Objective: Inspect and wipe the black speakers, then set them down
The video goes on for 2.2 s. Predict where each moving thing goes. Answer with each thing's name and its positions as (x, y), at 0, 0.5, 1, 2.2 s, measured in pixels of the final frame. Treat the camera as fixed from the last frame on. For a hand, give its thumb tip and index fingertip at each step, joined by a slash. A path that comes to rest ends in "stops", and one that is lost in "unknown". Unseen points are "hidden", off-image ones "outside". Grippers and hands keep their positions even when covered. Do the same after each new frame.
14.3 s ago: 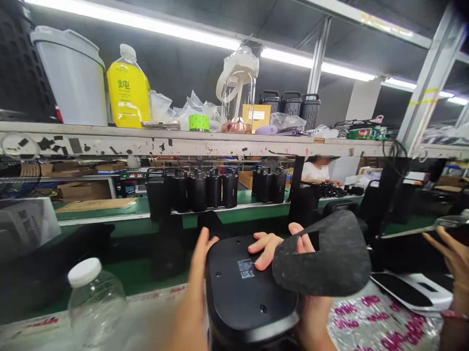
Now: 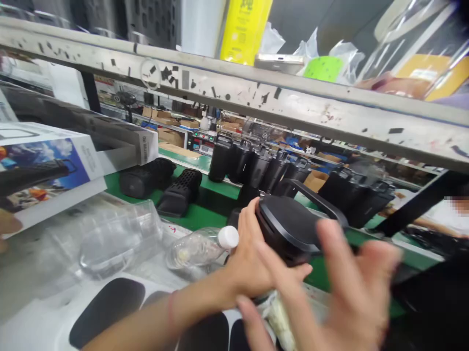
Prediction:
black speaker with handle: hidden hidden (263, 242) (263, 261)
clear water bottle with white cap: (198, 249) (198, 249) outside (413, 311)
cloth-wrapped tool with black handle: (280, 320) (280, 320) (280, 320) (295, 347)
right hand: (263, 278)/(278, 229) (183, 245)/(203, 229) unknown

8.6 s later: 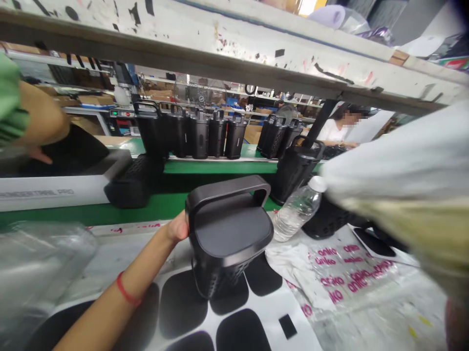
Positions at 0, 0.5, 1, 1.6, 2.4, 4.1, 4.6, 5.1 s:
black speaker with handle: hidden (231, 243) (233, 247) (234, 240) (223, 227) (244, 220) (238, 229) (163, 176)
cloth-wrapped tool with black handle: hidden hidden (306, 258) (281, 252) (258, 246) stops

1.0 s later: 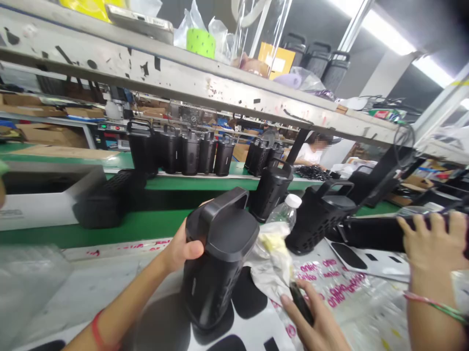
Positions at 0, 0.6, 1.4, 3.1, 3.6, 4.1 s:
black speaker with handle: (218, 261) (220, 255) (210, 244) (229, 237) (223, 245) (160, 197)
cloth-wrapped tool with black handle: (286, 273) (265, 268) (243, 264) stops
left hand: (204, 246)/(230, 209) (217, 233)/(215, 196) (208, 205)/(185, 185) (193, 215)/(199, 180) (208, 246)/(217, 187) (178, 220)/(166, 185)
right hand: (279, 288)/(277, 289) (233, 244)/(249, 201) (216, 200)/(218, 185) (259, 183)/(233, 179) unknown

